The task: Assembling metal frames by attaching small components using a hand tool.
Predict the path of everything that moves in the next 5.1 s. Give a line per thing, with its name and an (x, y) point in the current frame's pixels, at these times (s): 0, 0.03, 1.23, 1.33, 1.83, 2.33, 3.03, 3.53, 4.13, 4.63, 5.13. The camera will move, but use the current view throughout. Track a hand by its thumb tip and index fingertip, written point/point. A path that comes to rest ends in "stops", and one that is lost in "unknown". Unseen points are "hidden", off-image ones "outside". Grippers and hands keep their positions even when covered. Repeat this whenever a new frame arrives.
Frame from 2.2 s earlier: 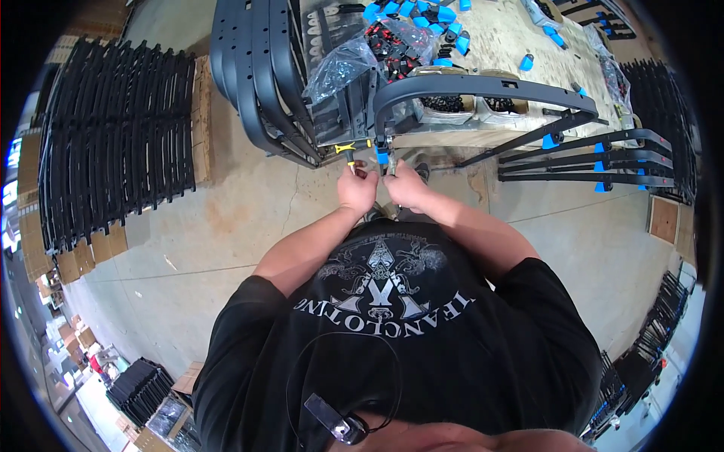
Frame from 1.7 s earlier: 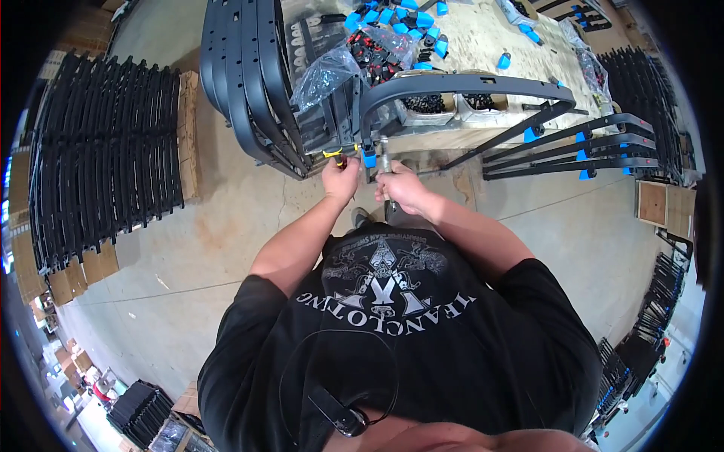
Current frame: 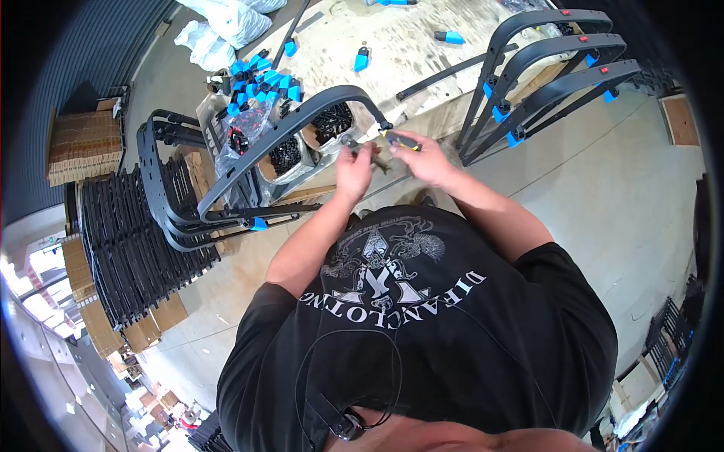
yellow and black T-handle hex key: (405, 142) (410, 139) (405, 121) (406, 121) (411, 126) (413, 123) (416, 124) (421, 116) stops
metal ratchet wrench: (364, 155) (361, 153) (379, 161) (380, 159) (397, 169) (372, 144) (399, 166) (401, 163) (399, 174) (402, 169) (397, 167)
left hand: (370, 144)/(372, 148) (366, 144)/(367, 147) (384, 142)/(388, 140) (388, 141)/(390, 140) (404, 156)/(400, 161) (392, 139)/(399, 147) (400, 154)/(401, 161) (406, 149)/(405, 157) (402, 162)/(397, 162) (402, 151)/(398, 156) (399, 154)/(392, 155)
right hand: (393, 146)/(389, 133) (397, 143)/(394, 130) (410, 106)/(406, 116) (411, 106)/(406, 115) (409, 106)/(412, 123) (412, 108)/(414, 123) (414, 108)/(412, 124) (402, 119)/(415, 122) (401, 120)/(411, 122) (407, 147)/(420, 142) (417, 140)/(425, 134)

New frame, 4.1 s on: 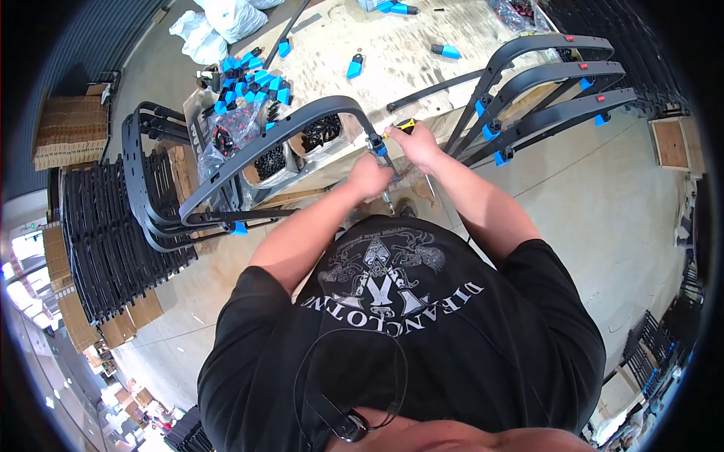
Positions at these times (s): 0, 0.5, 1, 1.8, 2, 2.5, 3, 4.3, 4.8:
black U-shaped metal frame with blue fittings: (260, 145) (260, 145) (260, 145) (260, 145) (260, 145) (260, 145) (262, 150) (259, 168) (273, 171)
yellow and black T-handle hex key: (407, 127) (404, 128) (405, 127) (434, 181) (365, 167) (325, 123) stops
metal ratchet wrench: (382, 186) (386, 182) (380, 181) (290, 159) hidden hidden hidden (302, 132) (302, 132)
left hand: (387, 174)/(381, 174) (387, 164)/(383, 168) (384, 166)/(377, 166) (318, 168)/(307, 157) (314, 213)/(315, 208) (257, 241)/(253, 237) (244, 211)/(237, 213) (246, 222)/(246, 233) (252, 225)/(241, 225)
right hand: (388, 132)/(398, 134) (392, 159)/(405, 154) (403, 153)/(412, 147) (425, 171)/(424, 172) (363, 182)/(359, 175) (363, 160)/(382, 149) (379, 138)/(398, 134) (376, 145)/(390, 158) (389, 162)/(397, 165)

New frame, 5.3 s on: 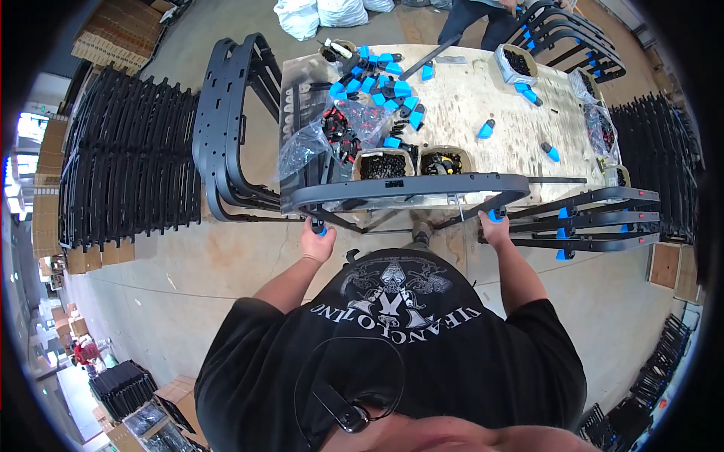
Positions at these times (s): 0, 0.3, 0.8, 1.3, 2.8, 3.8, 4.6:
small red and black plastic clip: hidden hidden hidden hidden (398, 167) (409, 186) (400, 201)
left hand: (332, 229)/(315, 217) (336, 233)/(317, 213) (337, 222)/(331, 213) (284, 202)/(283, 195) (387, 173)/(385, 157) (389, 196)/(397, 163) (374, 205)/(362, 195)
right hand: (480, 213)/(484, 206) (480, 216)/(494, 206) (489, 117)/(501, 106) (393, 131)/(396, 127) (394, 126)/(399, 125) (388, 125)/(401, 128) (397, 124)/(405, 124)

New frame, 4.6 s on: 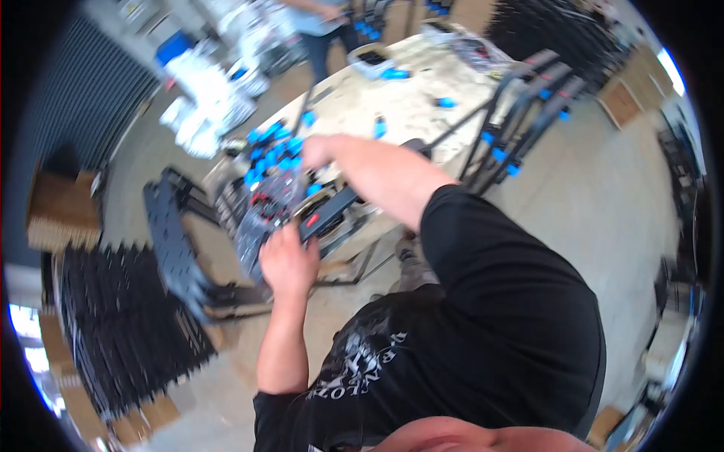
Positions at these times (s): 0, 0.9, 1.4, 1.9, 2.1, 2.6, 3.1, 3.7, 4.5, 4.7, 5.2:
black U-shaped metal frame with blue fittings: (325, 214) (462, 241) (572, 150) (572, 113) (570, 107) (566, 125) stops
black U-shaped metal frame: (158, 232) (158, 232) (158, 232) (158, 232) (158, 232) (158, 232) (158, 232) (161, 246) (174, 366) (216, 393) (274, 390)
small red and black plastic clip: (313, 219) (490, 245) (597, 156) (587, 119) (584, 112) (586, 114) hidden hidden hidden hidden hidden
left hand: (312, 240)/(296, 237) (407, 273)/(392, 271) (551, 181)/(537, 174) (562, 142)/(551, 140) (559, 134)/(547, 126) (544, 165)/(536, 152) (346, 297)/(339, 297) (169, 262)/(181, 265) (217, 390)/(235, 384) (274, 401)/(290, 389) (326, 331)/(335, 312)
right hand: (304, 171)/(311, 166) (536, 203)/(532, 198) (622, 126)/(613, 123) (578, 274)/(575, 280) (549, 321)/(548, 329) (551, 250)/(549, 254) (515, 233)/(517, 235) (438, 267)/(443, 264) (454, 252)/(457, 249) (438, 227)/(445, 230) (353, 317)/(339, 307)

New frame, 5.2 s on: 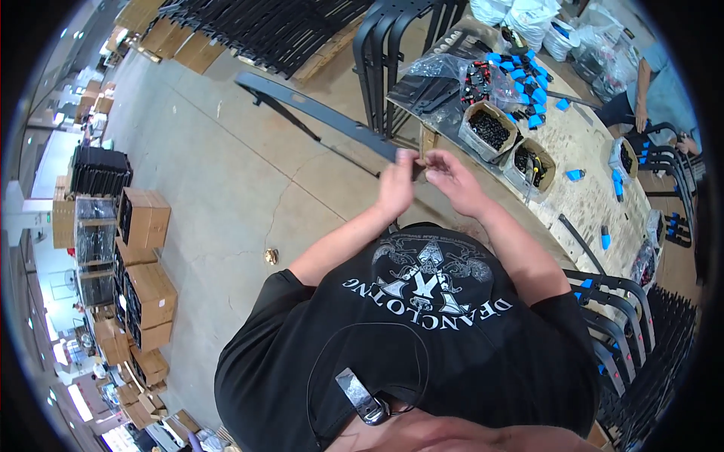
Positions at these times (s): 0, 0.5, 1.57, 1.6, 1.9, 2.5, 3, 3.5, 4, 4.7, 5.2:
black U-shaped metal frame: (322, 113) (364, 186) (538, 139) (537, 138) (534, 135) (534, 134) (524, 126) (521, 125) (526, 127) (519, 126) (514, 127)
left hand: (403, 153)/(418, 160) (249, 200)/(256, 207) (447, 62)/(440, 74) (449, 59)/(442, 71) (448, 59)/(440, 71) (468, 68)/(460, 69) (493, 84)/(483, 85) (489, 84)/(478, 85) (486, 84)/(475, 84) (484, 87)/(473, 87) (498, 81)/(494, 80)
right hand: (425, 176)/(426, 162) (439, 180)/(452, 173) (575, 200)/(581, 200) (577, 196)/(582, 196) (577, 195)/(582, 191) (513, 226)/(519, 226) (489, 140)/(492, 135) (484, 137)/(489, 132) (494, 140)/(492, 136) (562, 56)/(553, 67) (556, 78)/(549, 81)

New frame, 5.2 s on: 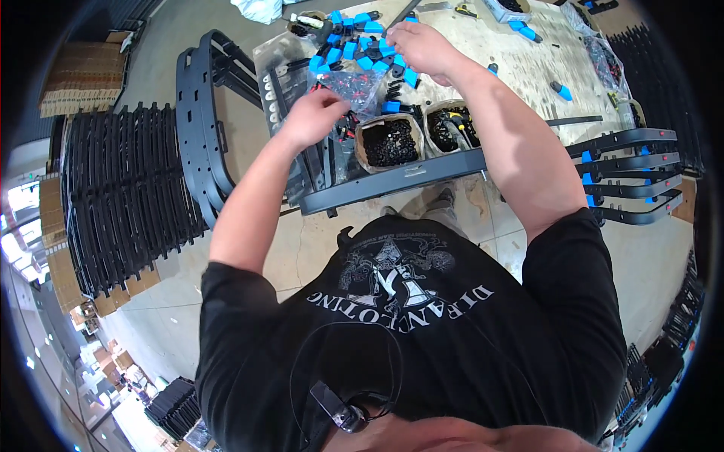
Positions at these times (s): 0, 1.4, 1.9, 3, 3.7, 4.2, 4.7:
left hand: (346, 106)/(342, 105) (423, 148)/(423, 148) (437, 148)/(437, 149) (427, 152)/(426, 147) (418, 37)/(418, 29) (325, 108)/(318, 105) (333, 114)/(326, 95)
right hand: (388, 35)/(384, 42) (380, 49)/(381, 50) (402, 48)/(398, 53) (392, 47)/(388, 50) (415, 8)/(398, 26) (391, 30)/(396, 41) (387, 36)/(396, 45)

